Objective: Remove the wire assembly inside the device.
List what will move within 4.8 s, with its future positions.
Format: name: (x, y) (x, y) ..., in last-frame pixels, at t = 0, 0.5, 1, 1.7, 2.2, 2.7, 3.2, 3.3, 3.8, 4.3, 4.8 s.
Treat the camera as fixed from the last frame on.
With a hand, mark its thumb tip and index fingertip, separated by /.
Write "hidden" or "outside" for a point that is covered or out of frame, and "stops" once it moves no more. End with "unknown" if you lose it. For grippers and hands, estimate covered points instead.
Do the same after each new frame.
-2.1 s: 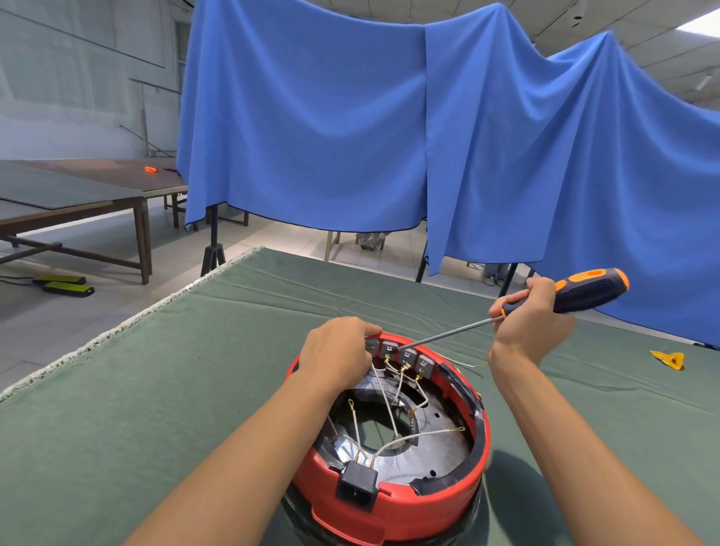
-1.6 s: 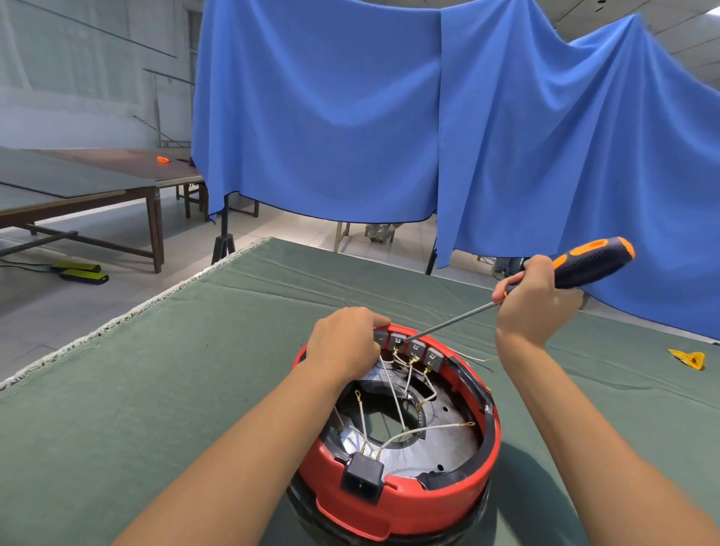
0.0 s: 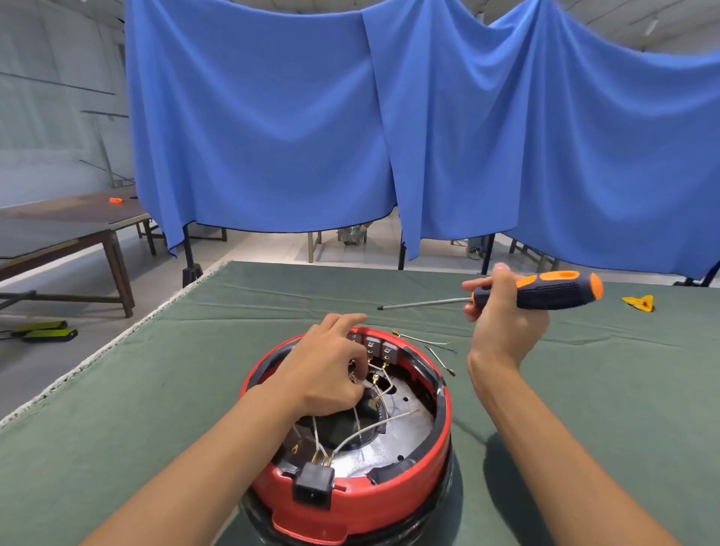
black and orange screwdriver: (523, 294) (442, 316) (415, 332) (462, 331) (478, 309) (471, 284) (468, 293) (465, 297) (461, 301) (449, 234) (463, 259)
round red and black appliance base: (347, 437) (347, 437) (347, 437) (347, 437) (346, 428) (355, 415) (358, 408) stops
white wire with brass terminals: (360, 385) (364, 384) (369, 331) (424, 341) (421, 339) hidden hidden hidden hidden hidden hidden
left hand: (365, 380)/(367, 380) (364, 378)/(366, 383) (356, 329)/(353, 331) (343, 340)/(352, 328) (322, 354)/(333, 333) (337, 352)/(335, 310) (347, 338)/(353, 301) (347, 338)/(353, 300) (343, 336)/(351, 302) stops
right hand: (496, 266)/(480, 284) (405, 303)/(414, 309) (370, 332)/(384, 332) (450, 331)/(452, 329) (442, 301)/(448, 314) (435, 271)/(431, 279) (436, 280)/(423, 291) (435, 283)/(423, 295) (432, 289)/(420, 300) (420, 239)/(427, 251) (436, 258)/(441, 268)

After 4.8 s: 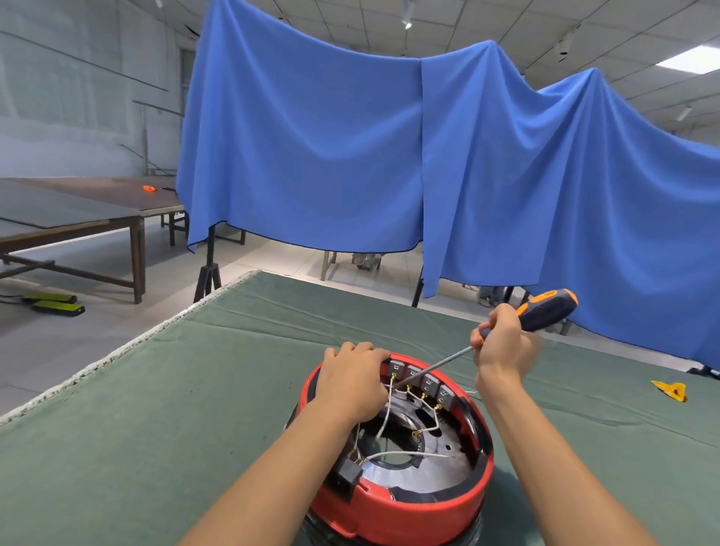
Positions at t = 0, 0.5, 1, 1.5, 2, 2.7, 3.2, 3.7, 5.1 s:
black and orange screwdriver: (518, 320) (544, 337) (535, 342) (529, 304) (533, 328) (525, 306) (562, 346) (480, 373) (442, 374)
white wire with brass terminals: (388, 414) (388, 414) (388, 414) (388, 414) (388, 414) (388, 414) (394, 432) (393, 386) (399, 338)
left hand: (377, 374)/(389, 340) (379, 374)/(390, 341) (382, 372)/(391, 340) (376, 375)/(390, 342) (379, 374)/(389, 341) (379, 372)/(390, 341) (401, 392)/(374, 386) (392, 354)/(384, 370) (386, 330)/(393, 351)
right hand: (489, 313)/(494, 324) (511, 321)/(510, 337) (501, 327)/(498, 343) (509, 295)/(506, 308) (504, 316)/(499, 333) (506, 292)/(505, 306) (535, 316)/(524, 336) (436, 358)/(446, 360) (408, 367)/(414, 367)

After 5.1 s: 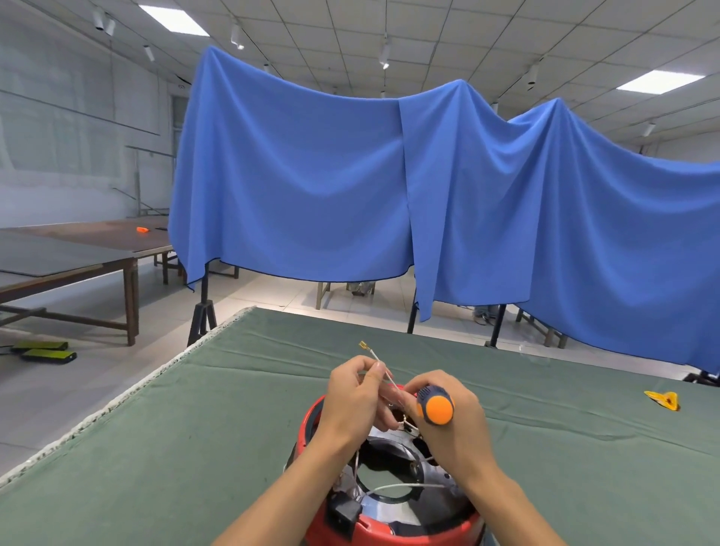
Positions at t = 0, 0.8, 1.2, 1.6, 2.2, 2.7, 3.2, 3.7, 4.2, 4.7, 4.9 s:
black and orange screwdriver: (433, 403) (485, 428) (540, 416) (542, 391) (487, 377) (490, 384) (479, 383) (482, 323) (470, 368) (480, 328) (463, 349)
round red and black appliance base: (390, 486) (390, 486) (387, 485) (344, 473) (342, 475) (351, 479) (352, 485) stops
white wire with brass terminals: (386, 374) (457, 405) (502, 448) (502, 448) hidden hidden hidden hidden hidden hidden hidden
left hand: (377, 363)/(385, 383) (399, 413)/(410, 371) (406, 423)/(406, 378) (339, 412)/(335, 365) (368, 430)/(358, 389) (359, 413)/(362, 407) (358, 406)/(367, 400) stops
right hand: (401, 398)/(405, 398) (475, 434)/(473, 427) (502, 398)/(504, 408) (500, 364)/(492, 375) (455, 366)/(447, 382) (461, 369)/(453, 384) (446, 371)/(443, 388) (456, 323)/(461, 335) (435, 357)/(433, 378) (454, 329)/(455, 337) (439, 349)/(440, 357)

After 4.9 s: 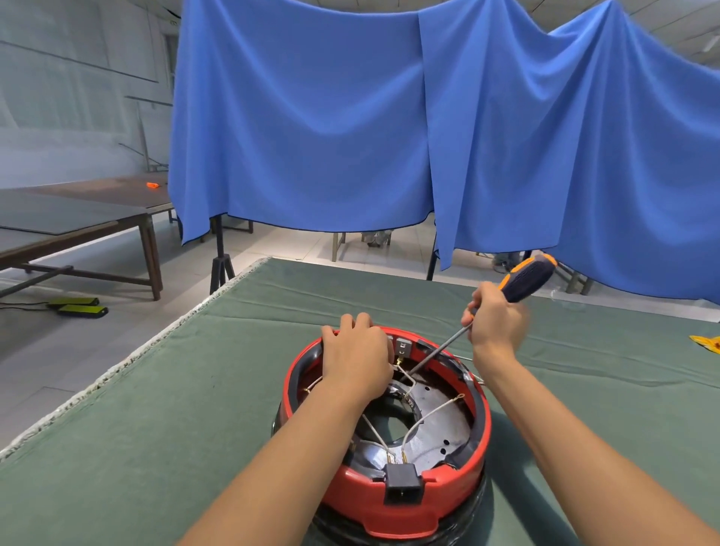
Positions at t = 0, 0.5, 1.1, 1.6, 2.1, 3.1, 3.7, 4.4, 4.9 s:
black and orange screwdriver: (503, 293) (544, 287) (556, 305) (543, 304) (519, 266) (526, 288) (535, 314) (527, 280) (531, 276)
left hand: (384, 354)/(392, 350) (384, 351)/(393, 348) (381, 348)/(392, 348) (382, 348)/(393, 349) (382, 349)/(392, 348) (355, 350)/(359, 324) (369, 351)/(386, 315) (392, 357)/(387, 314) (373, 357)/(380, 343)
right hand: (474, 293)/(476, 302) (507, 279)/(510, 297) (515, 296)/(519, 310) (507, 294)/(500, 309) (493, 267)/(493, 272) (490, 280)/(486, 294) (501, 297)/(495, 318) (496, 278)/(493, 295) (504, 271)/(501, 286)

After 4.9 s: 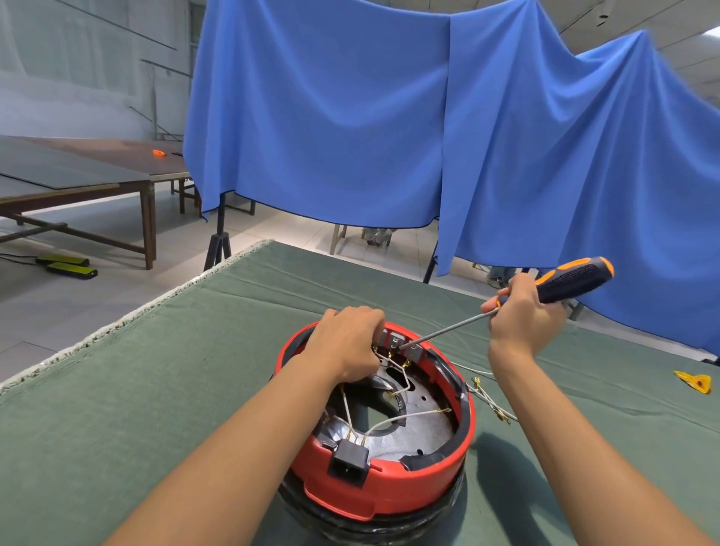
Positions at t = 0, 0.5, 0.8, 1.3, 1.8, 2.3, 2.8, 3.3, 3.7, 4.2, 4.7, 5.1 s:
black and orange screwdriver: (538, 289) (511, 291) (521, 269) (525, 296) (527, 275) (546, 279) (535, 299) (535, 306) (534, 320) (543, 335) (526, 333) (519, 280)
left hand: (368, 350)/(378, 338) (374, 351)/(385, 337) (370, 351)/(383, 341) (371, 348)/(387, 344) (372, 347)/(394, 342) (368, 344)/(387, 349) (374, 346)/(392, 349) (359, 341)/(366, 315) (351, 347)/(373, 305) (364, 351)/(393, 307) (362, 347)/(383, 328) (368, 348)/(387, 344)
right hand: (511, 281)/(507, 296) (482, 280)/(472, 294) (499, 266)/(499, 280) (494, 288)/(480, 297) (505, 272)/(499, 281) (516, 274)/(511, 287) (503, 290)/(491, 307) (507, 283)/(492, 307) (505, 299)/(493, 317) (515, 317)/(511, 333) (498, 311)/(486, 327) (499, 273)/(498, 292)

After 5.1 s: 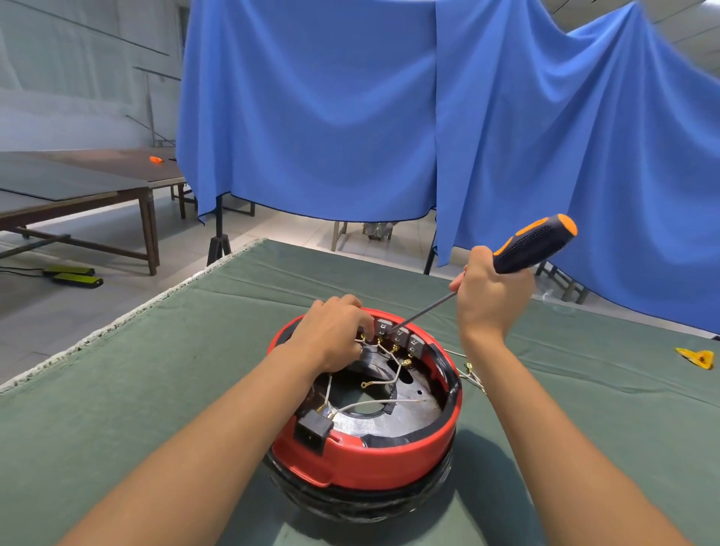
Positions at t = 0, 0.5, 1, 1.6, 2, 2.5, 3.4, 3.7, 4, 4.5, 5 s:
black and orange screwdriver: (497, 261) (504, 258) (500, 270) (505, 257) (488, 278) (491, 239) (505, 255) (498, 245) (495, 243) (508, 264) (497, 263)
left hand: (356, 339)/(375, 334) (359, 339)/(377, 335) (358, 340)/(379, 338) (357, 339)/(377, 337) (355, 338)/(378, 336) (356, 337)/(378, 338) (357, 336)/(378, 336) (357, 336)/(377, 336) (357, 337)/(376, 336) (357, 336)/(376, 336) (346, 317)/(357, 300)
right hand: (478, 256)/(477, 275) (486, 253)/(484, 263) (481, 261)/(478, 277) (485, 252)/(482, 263) (458, 269)/(450, 288) (472, 239)/(477, 254) (480, 253)/(477, 266) (481, 245)/(478, 255) (480, 242)/(480, 251) (479, 260)/(473, 270) (466, 258)/(456, 275)

